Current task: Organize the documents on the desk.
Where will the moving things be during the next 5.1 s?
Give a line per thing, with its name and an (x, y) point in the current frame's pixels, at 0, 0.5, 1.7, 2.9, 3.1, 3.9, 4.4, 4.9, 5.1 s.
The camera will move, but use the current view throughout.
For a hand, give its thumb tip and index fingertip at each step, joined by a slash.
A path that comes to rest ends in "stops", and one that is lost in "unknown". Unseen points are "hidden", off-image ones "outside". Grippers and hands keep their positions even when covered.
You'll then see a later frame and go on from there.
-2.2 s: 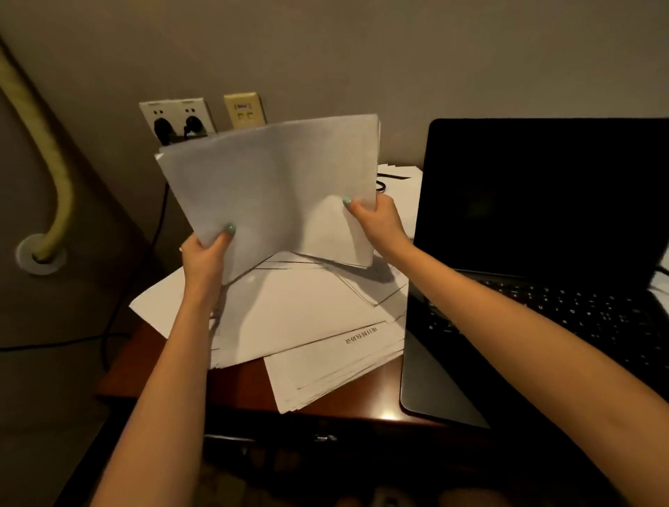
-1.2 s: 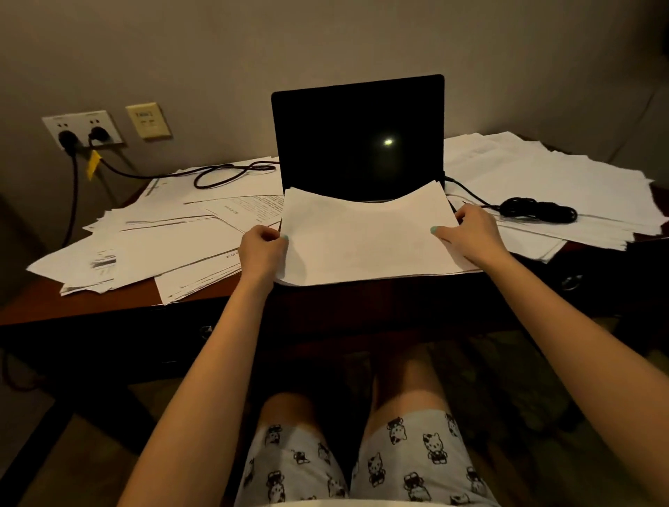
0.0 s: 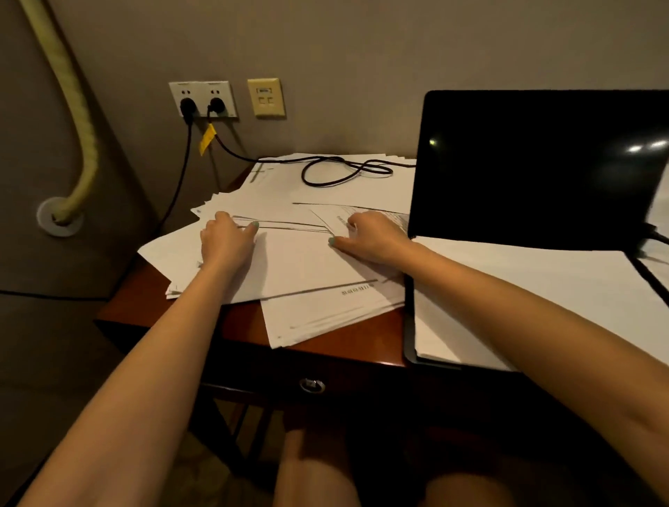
sheaf of printed pages: (303, 216) (291, 207) (186, 286) (170, 261) (141, 179) (274, 189) (508, 282) (532, 309) (542, 315)
left hand: (253, 220)/(225, 218) (253, 202)/(247, 211) (97, 293)/(99, 308) (51, 264)/(67, 261) outside/(17, 163) (193, 203)/(195, 197) (403, 252)/(399, 248) (442, 287)/(411, 270) (410, 268)/(387, 252)
right hand: (328, 237)/(354, 236) (353, 206)/(356, 220) (248, 276)/(246, 281) (248, 200)/(256, 196) (257, 150)/(261, 148) (352, 180)/(355, 166) (585, 262)/(588, 253) (615, 302)/(657, 279) (541, 268)/(553, 245)

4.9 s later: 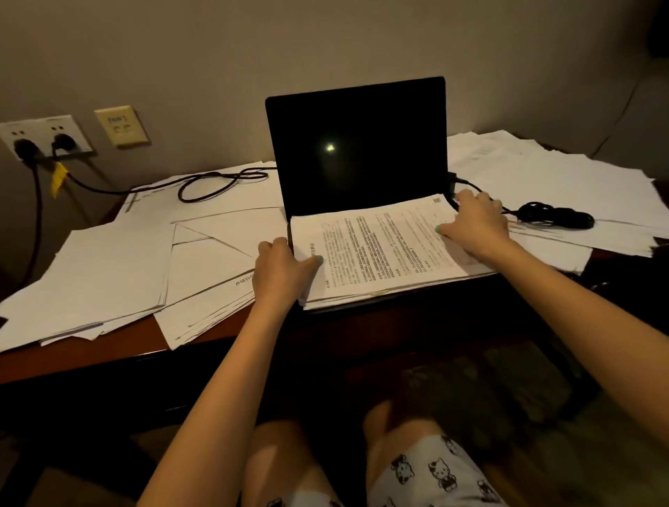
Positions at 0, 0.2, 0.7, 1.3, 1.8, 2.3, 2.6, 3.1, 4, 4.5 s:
sheaf of printed pages: (382, 249) (386, 250) (348, 249) stops
thin sheaf of white papers: hidden hidden (176, 266) (175, 263) (141, 276) (94, 243) (144, 321) (177, 314) (89, 201) (113, 209)
left hand: (319, 254)/(294, 249) (288, 246)/(268, 239) (156, 314)/(143, 292) (113, 288)/(122, 287) (90, 265)/(95, 270) outside (1, 290)/(4, 295) (83, 263)/(90, 261) outside outside
right hand: (438, 230)/(458, 207) (383, 218)/(389, 200) (214, 250)/(247, 250) (231, 225)/(237, 233) (221, 232)/(225, 238) (229, 206)/(233, 213) (218, 212)/(221, 220) (160, 241)/(164, 248) (168, 188)/(200, 139) (182, 174)/(184, 166)

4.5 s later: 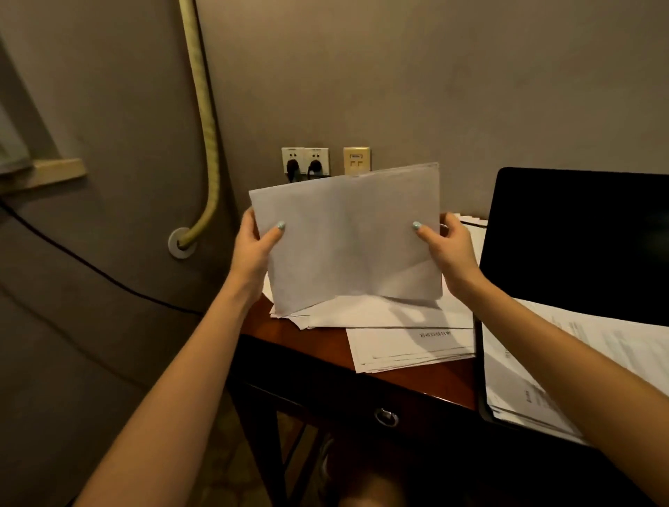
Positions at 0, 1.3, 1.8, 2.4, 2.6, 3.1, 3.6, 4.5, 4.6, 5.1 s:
thin sheaf of white papers: (353, 236) (609, 376) (578, 364) stops
sheaf of creased white papers: hidden hidden (384, 305) (381, 295) (381, 292) (332, 280) (310, 317) (299, 277) (285, 267) (318, 226)
left hand: (284, 220)/(272, 202) (515, 351)/(487, 329) (446, 295)/(431, 291) (332, 296)/(295, 292) (342, 293)/(324, 301) (256, 290)/(251, 293) (254, 318)/(259, 322) (208, 285)/(213, 270) (185, 272)/(191, 258) (234, 242)/(234, 227)
right hand: (415, 223)/(418, 216) outside (570, 309)/(570, 298) (389, 271)/(400, 275) (408, 261)/(406, 261) (390, 247)/(396, 254) (309, 324)/(324, 334) (363, 256)/(375, 263) (353, 252)/(355, 267) (389, 213)/(395, 213)

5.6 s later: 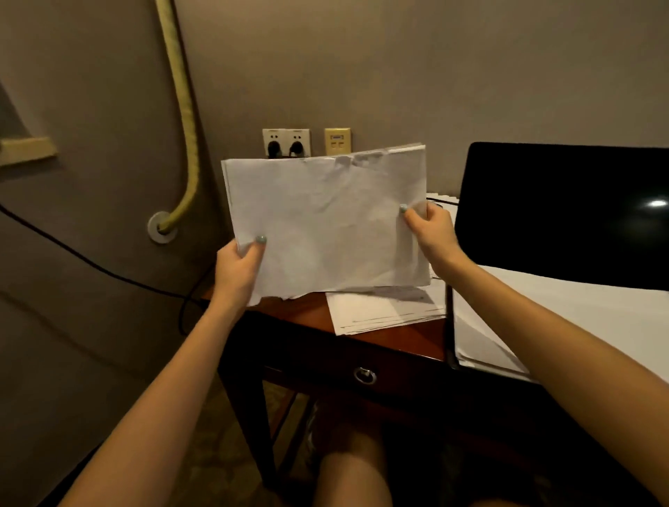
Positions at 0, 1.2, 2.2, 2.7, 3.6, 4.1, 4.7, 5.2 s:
sheaf of creased white papers: (330, 223) (514, 332) stops
sheaf of white sheets: hidden (369, 242) (360, 231) (345, 225) (330, 249) (312, 240) (343, 181) (347, 197)
left hand: (264, 233)/(263, 228) (441, 266)/(426, 270) (329, 225)/(312, 220) (315, 218)/(304, 221) (282, 243)/(268, 233) (268, 239)/(265, 227) (291, 168)/(281, 156) (292, 195)/(285, 189)
right hand: (403, 209)/(401, 217) (604, 291)/(622, 263) (388, 223)/(390, 225) (384, 215)/(379, 215) (355, 228)/(360, 227) (369, 227)/(374, 216) (402, 159)/(409, 158) (414, 163)/(415, 168)

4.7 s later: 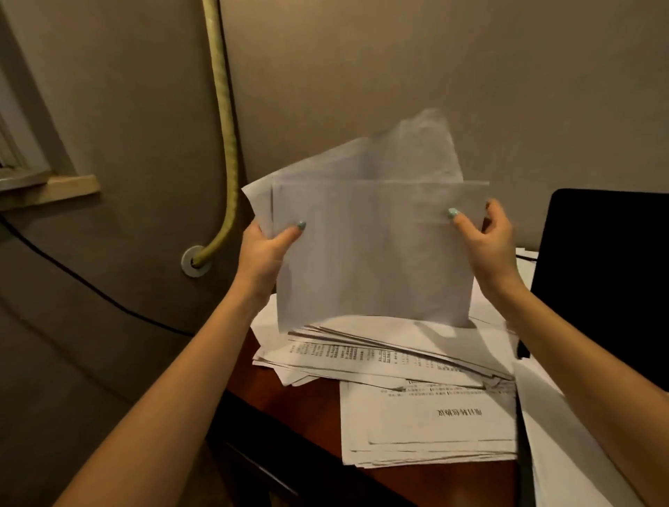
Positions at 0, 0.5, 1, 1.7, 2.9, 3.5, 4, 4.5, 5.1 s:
sheaf of white sheets: (371, 235) (376, 254) (375, 250) outside (574, 489) stops
thick sheaf of wrinkled white papers: hidden hidden hidden hidden (394, 317) (391, 302) (356, 317) (351, 343) (316, 305)
left hand: (302, 220)/(293, 205) (306, 250)/(298, 243) (301, 236)/(299, 233) (581, 426)/(561, 424) (334, 311)/(310, 304) (338, 295)/(315, 282) (273, 318)/(262, 310) (308, 326)/(290, 326) (228, 304)/(230, 295)
right hand: (451, 210)/(460, 209) (468, 215)/(469, 221) (482, 216)/(477, 215) outside (411, 317)/(425, 295) (439, 285)/(440, 291) (410, 288)/(420, 298) (335, 356)/(339, 358) (413, 284)/(411, 275)

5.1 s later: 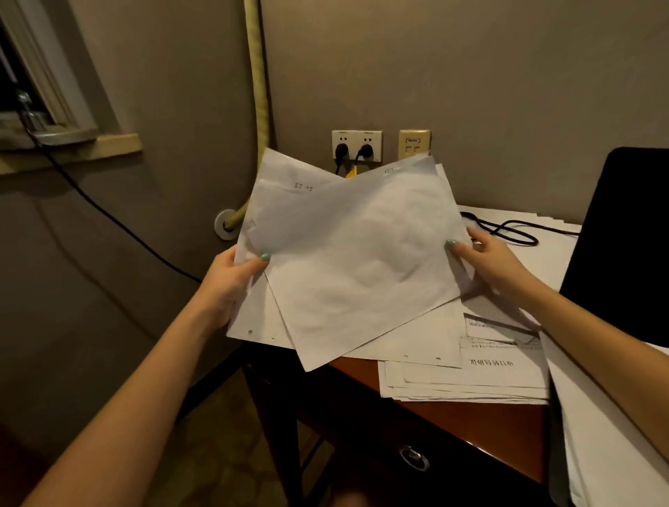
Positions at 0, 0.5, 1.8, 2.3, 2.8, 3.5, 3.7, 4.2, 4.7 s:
thick sheaf of wrinkled white papers: (353, 259) (384, 186) (398, 213) (543, 223) outside outside outside outside outside
left hand: (272, 253)/(273, 245) (298, 184)/(294, 169) (334, 240)/(334, 240) (431, 244)/(435, 244) (643, 311)/(622, 283) (647, 388)/(615, 355) (625, 399)/(567, 344) outside outside
right hand: (449, 244)/(446, 237) (481, 200)/(481, 192) (468, 239)/(470, 227) outside outside outside outside outside outside

